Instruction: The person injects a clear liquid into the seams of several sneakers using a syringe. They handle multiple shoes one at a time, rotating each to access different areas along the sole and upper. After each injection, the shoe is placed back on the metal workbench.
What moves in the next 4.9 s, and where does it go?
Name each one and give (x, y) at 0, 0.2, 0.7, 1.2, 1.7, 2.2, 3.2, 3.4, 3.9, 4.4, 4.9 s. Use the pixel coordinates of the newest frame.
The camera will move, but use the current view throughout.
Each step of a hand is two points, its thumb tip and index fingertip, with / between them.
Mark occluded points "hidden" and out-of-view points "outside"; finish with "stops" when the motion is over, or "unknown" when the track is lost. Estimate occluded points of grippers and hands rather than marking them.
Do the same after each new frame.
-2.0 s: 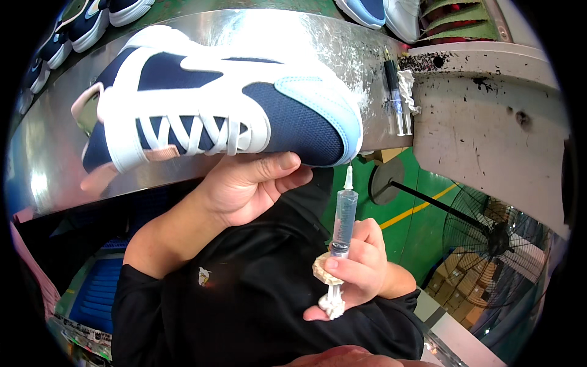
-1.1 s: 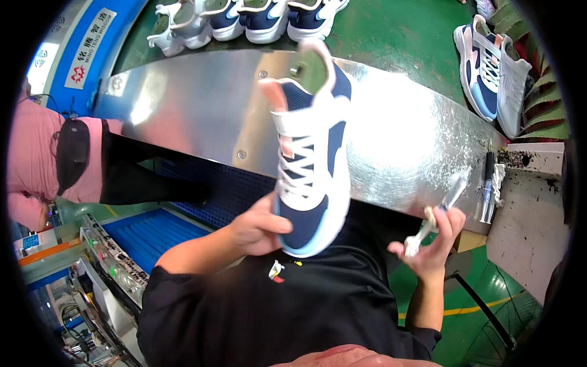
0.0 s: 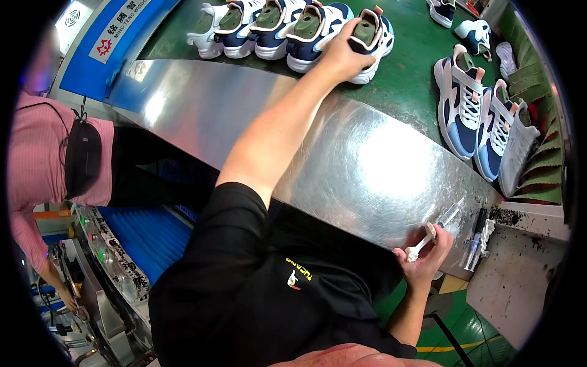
clear syringe with padded plunger: (434, 229) (437, 236) (438, 261) (445, 275) (477, 235) (465, 218) (442, 228) (436, 230) (414, 253) (394, 278) (388, 272)
navy, white and light blue sneaker: (370, 44) (374, 79) (371, 137) (434, 165) (357, 134) (327, 127) (384, 137) (390, 141) (368, 159) (359, 177) (323, 171)
left hand: (374, 61)/(358, 24) (345, 82)/(342, 38) (344, 70)/(342, 66) (401, 95)/(412, 74) (358, 157)/(377, 93) (354, 188)/(384, 107) (341, 108)/(367, 88) (335, 96)/(370, 90) (333, 80)/(358, 84) (340, 76)/(364, 86) (288, 91)/(309, 96)
right hand: (393, 250)/(437, 226) (399, 258)/(440, 230) (399, 292)/(438, 258) (414, 339)/(449, 266) (513, 340)/(508, 235) (521, 329)/(497, 210) (477, 316)/(462, 228) (470, 311)/(454, 230) (445, 327)/(422, 252) (418, 337)/(404, 284) (400, 336)/(388, 274)

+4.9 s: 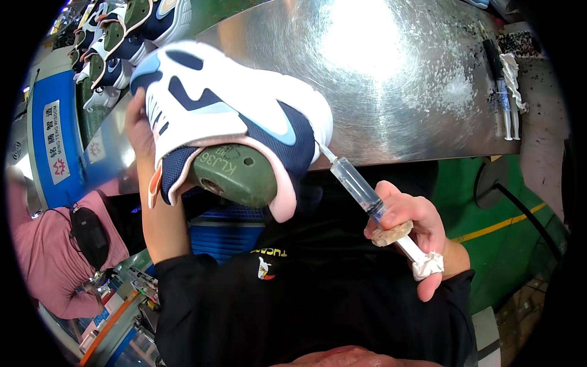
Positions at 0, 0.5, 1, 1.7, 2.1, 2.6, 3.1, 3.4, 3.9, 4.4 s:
clear syringe with padded plunger: (378, 211) (342, 198) (339, 202) (365, 275) (429, 321) (440, 296) (416, 271) (410, 266) (437, 267) (434, 174)
navy, white and light blue sneaker: (234, 124) (224, 153) (236, 153) (229, 162) (239, 169) (295, 142) (287, 119) (276, 120) (245, 147) outside
left hand: (141, 91)/(168, 71) (171, 204)/(172, 172) (238, 249)/(253, 192) (278, 251)/(302, 207) (331, 233)/(358, 191) (380, 183)/(394, 142) (384, 163)/(414, 139) (383, 160)/(413, 138) (354, 193)/(378, 158) (263, 41)/(280, 21)
right hand: (432, 304)/(379, 215) (370, 299)/(340, 204) (365, 312)/(334, 210) outside/(357, 287) outside/(414, 350) outside/(422, 313) (372, 307)/(395, 279) (366, 298)/(393, 273) (380, 304)/(420, 283) (401, 226)/(429, 177)

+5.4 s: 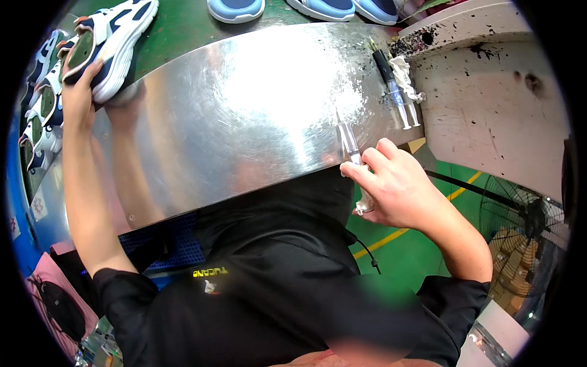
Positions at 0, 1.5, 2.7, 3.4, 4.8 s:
clear syringe with padded plunger: (356, 161) (336, 145) (148, 166) (269, 161) (315, 215)
navy, white and light blue sneaker: (110, 46) (106, 167) (82, 189) (124, 151) (180, 156)
left hand: (99, 59)/(88, 44) (110, 139)/(119, 68) (114, 177)/(105, 83) (98, 135)/(115, 86) (97, 89)/(124, 65)
right hand: (371, 204)/(356, 171) (516, 288)/(362, 130) unknown

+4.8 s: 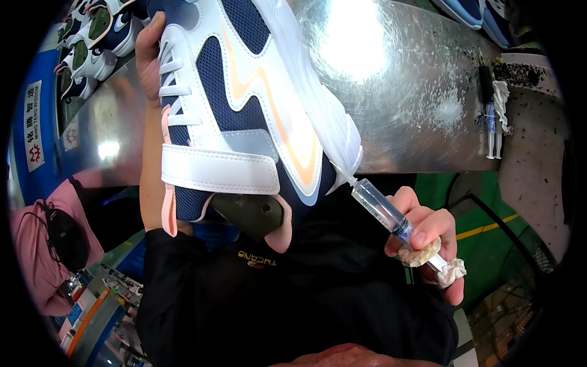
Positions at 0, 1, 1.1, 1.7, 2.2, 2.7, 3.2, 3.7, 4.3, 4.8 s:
clear syringe with padded plunger: (404, 231) (366, 206) (360, 204) (358, 221) (383, 289) (436, 320) (420, 297) (405, 282) (432, 205) (442, 199)
navy, white and light blue sneaker: (252, 115) (224, 127) (224, 136) (248, 146) (255, 152) (320, 149) (346, 125) (344, 106) (228, 124) (222, 100)
left hand: (149, 15)/outside (131, 153)/(135, 129) (142, 176)/(145, 150) (234, 248)/(252, 190) (272, 244)/(306, 200) (360, 220)/(388, 189) (395, 197)/(414, 168) (410, 184)/(429, 161) (156, 195)/(166, 151) (125, 57)/(143, 37)
right hand: (460, 301)/(419, 243) (388, 295)/(367, 213) (379, 296)/(361, 213) (371, 319)/(358, 236) outside/(378, 307) outside/(428, 341) (374, 341)/(404, 307) (369, 307)/(389, 287) (383, 259)/(430, 206) (416, 266)/(446, 187)

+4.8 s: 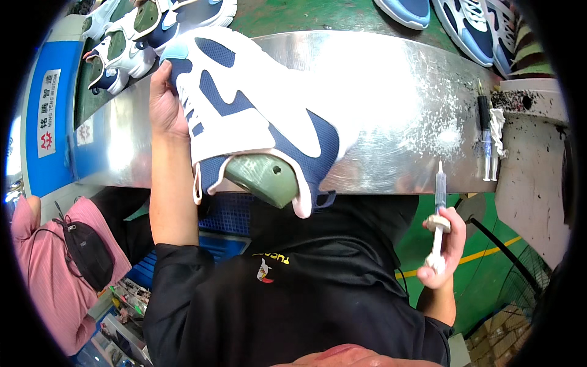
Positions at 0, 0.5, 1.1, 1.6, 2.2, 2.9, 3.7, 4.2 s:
clear syringe with padded plunger: (439, 217) (412, 203) (391, 189) (398, 201) (404, 215) (449, 146) stops
navy, white and light blue sneaker: (252, 119) (259, 121) (258, 121) (262, 122) (266, 122) (260, 117) outside outside
navy, white and light blue sneaker: (202, 13) (202, 13) (202, 13) (202, 13) (202, 13) (202, 13) (202, 13) outside
right hand: (415, 276)/(443, 207) (491, 274)/(430, 205) (470, 271)/(402, 194) (464, 285)/(411, 209) (439, 301)/(416, 225) (407, 205)/(446, 141) (402, 200)/(442, 141) (414, 200)/(445, 139)

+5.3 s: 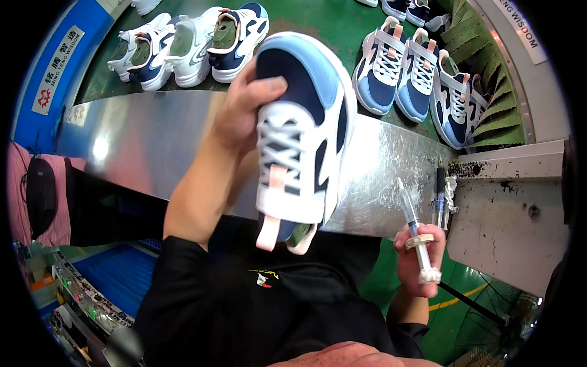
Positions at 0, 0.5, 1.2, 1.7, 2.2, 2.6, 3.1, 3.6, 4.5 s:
clear syringe with padded plunger: (416, 235) (422, 191) (410, 196) (393, 202) (374, 202) (365, 218) (359, 247) (351, 244) (329, 236)
navy, white and light blue sneaker: (301, 138) (290, 166) (286, 164) (277, 149) (277, 141) (275, 148) (267, 163) (253, 164) (249, 194)
left hand: (280, 84)/(299, 61) (265, 162)/(285, 86) (263, 161)/(284, 85) (245, 121)/(265, 74) (230, 94)/(262, 74) (231, 81)/(259, 71) (224, 71)/(251, 72) (203, 98)/(231, 98) (209, 252)/(218, 217)
right hand: (431, 300)/(421, 225) (513, 279)/(460, 175) (509, 306)/(435, 202) (467, 283)/(409, 200) (433, 274)/(387, 205) (418, 280)/(376, 221) (402, 304)/(363, 252) (376, 305)/(350, 250) (331, 301)/(328, 241)

